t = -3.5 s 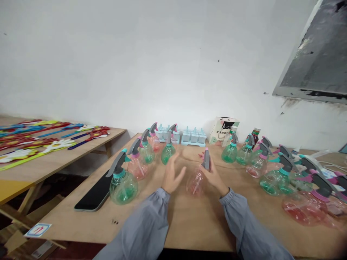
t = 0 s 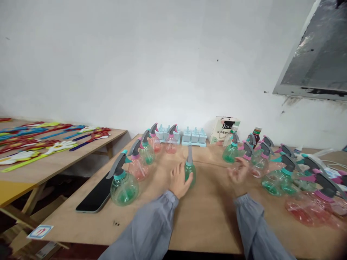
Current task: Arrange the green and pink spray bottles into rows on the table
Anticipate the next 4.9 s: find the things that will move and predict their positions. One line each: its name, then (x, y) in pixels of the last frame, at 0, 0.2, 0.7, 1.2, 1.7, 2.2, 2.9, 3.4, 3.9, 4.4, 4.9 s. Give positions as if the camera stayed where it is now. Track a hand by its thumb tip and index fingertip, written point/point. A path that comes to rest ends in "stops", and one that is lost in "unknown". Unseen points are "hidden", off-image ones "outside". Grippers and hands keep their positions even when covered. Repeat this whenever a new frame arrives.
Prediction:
green spray bottle: (190, 172) (203, 180) (207, 187) (212, 186) (210, 193) (211, 194) (214, 189) (263, 190) (262, 181) stops
pink spray bottle: (171, 142) (171, 142) (172, 139) (178, 160) (174, 164) (174, 162) (174, 162) (174, 163) (175, 164) (192, 174) (200, 174)
left hand: (189, 173)/(185, 161) (198, 180)/(196, 164) (179, 143)/(177, 137) (182, 165)/(181, 157) (180, 169)/(180, 159) (180, 169)/(180, 160) (180, 169)/(180, 159) (180, 170)/(181, 160) (180, 169)/(180, 160) (195, 181)/(198, 170) (127, 172)/(103, 161)

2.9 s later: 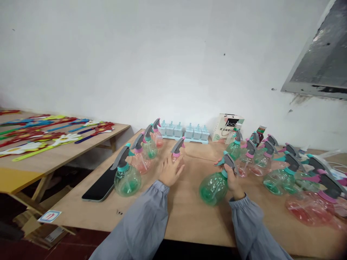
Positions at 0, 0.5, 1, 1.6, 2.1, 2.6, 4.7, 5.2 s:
green spray bottle: (215, 186) (264, 188) (264, 180) stops
pink spray bottle: (176, 157) (176, 158) (177, 159) (194, 170) (203, 170) (205, 172) (282, 210) (288, 204)
green spray bottle: (127, 177) (127, 177) (127, 177) (127, 177) (127, 177) (173, 173) (178, 162) (178, 162)
left hand: (182, 165)/(182, 155) (182, 165)/(182, 156) (182, 165)/(182, 156) (196, 177)/(200, 166) (130, 165)/(107, 153) (182, 167)/(172, 158) (183, 161)/(176, 154) (182, 162)/(177, 153)
right hand: (222, 161)/(218, 163) (271, 168)/(278, 172) (268, 163)/(284, 165) (190, 165)/(198, 150) (199, 158)/(200, 154) (210, 152)/(205, 152) (299, 188)/(301, 188) (301, 181)/(312, 182)

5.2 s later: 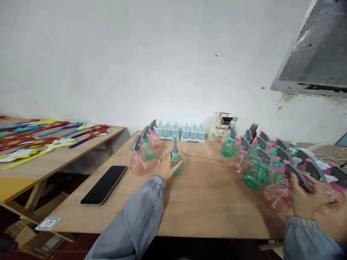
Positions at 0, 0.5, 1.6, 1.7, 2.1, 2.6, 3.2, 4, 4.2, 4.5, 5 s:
green spray bottle: (176, 161) (184, 167) (196, 176) (196, 178) (196, 179) (196, 176) (202, 168) (215, 151) (215, 147) (214, 146) (211, 143)
pink spray bottle: (139, 160) (139, 160) (159, 160) (161, 161) (161, 160) (161, 160) (161, 162) (162, 162) (162, 163) (164, 164) (188, 169)
left hand: (180, 161)/(174, 153) (184, 166)/(182, 159) unknown
right hand: (289, 172)/(299, 172) (218, 162)/(219, 155) (207, 149)/(197, 154) (207, 149)/(199, 155) (205, 150)/(200, 156) (208, 149)/(202, 155) (209, 148)/(207, 150) (206, 153)/(221, 147) (208, 147)/(220, 147) (208, 146)/(221, 147) (183, 163)/(190, 148)

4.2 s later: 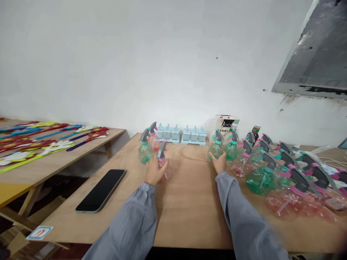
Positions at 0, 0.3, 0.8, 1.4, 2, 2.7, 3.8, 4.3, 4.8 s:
pink spray bottle: (162, 166) (165, 167) (189, 173) (198, 179) (202, 179) (202, 174) (228, 164) (225, 162) (223, 160)
green spray bottle: (145, 150) (145, 150) (145, 150) (159, 161) (170, 170) stops
left hand: (166, 158)/(163, 156) (169, 160)/(166, 157) (193, 185)/(191, 164) unknown
right hand: (209, 150)/(222, 150) (209, 148)/(223, 150) (184, 167)/(191, 151) (198, 162)/(195, 163) (205, 158)/(203, 162) (208, 156)/(205, 159) (231, 149)/(233, 151) (224, 152)/(230, 153) (230, 154)/(237, 153)

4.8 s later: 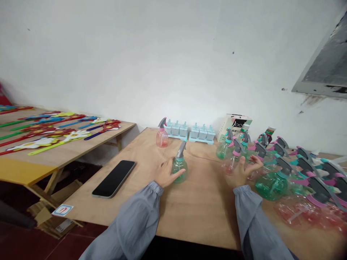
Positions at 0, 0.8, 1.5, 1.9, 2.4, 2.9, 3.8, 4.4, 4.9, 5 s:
green spray bottle: (179, 167) (197, 180) (209, 187) (212, 186) (212, 191) (212, 191) (238, 184) stops
pink spray bottle: (162, 136) (162, 136) (176, 157) (176, 161) (176, 160) (176, 160) (177, 166) (181, 176) (184, 184) (185, 186)
left hand: (183, 168)/(178, 159) (171, 136)/(165, 128) (178, 162)/(178, 154) (179, 165)/(179, 155) (179, 165)/(179, 155) (178, 165)/(179, 156) (182, 153)/(180, 143) (172, 150)/(173, 152) unknown
right hand: (241, 156)/(249, 155) (195, 169)/(201, 154) (215, 162)/(207, 161) (222, 159)/(209, 161) (222, 162)/(208, 162) (219, 164)/(210, 162) (237, 172)/(240, 164) (238, 171)/(238, 164) stops

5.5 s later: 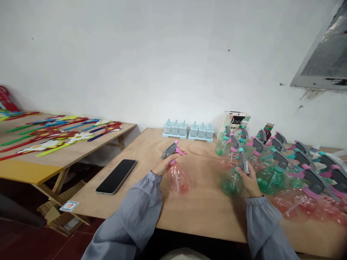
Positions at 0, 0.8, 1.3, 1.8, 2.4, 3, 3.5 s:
green spray bottle: (233, 179) (231, 179) (208, 174) (202, 173) (181, 177) (180, 184) (178, 186)
pink spray bottle: (178, 175) (166, 162) (164, 147) (162, 135) stops
left hand: (179, 152)/(179, 155) (173, 161)/(164, 151) unknown
right hand: (234, 165)/(235, 158) (232, 166)/(232, 159) (203, 181)/(206, 166) (195, 187)/(203, 165) (228, 161)/(242, 153) (224, 157)/(238, 152) (219, 159)/(234, 153)

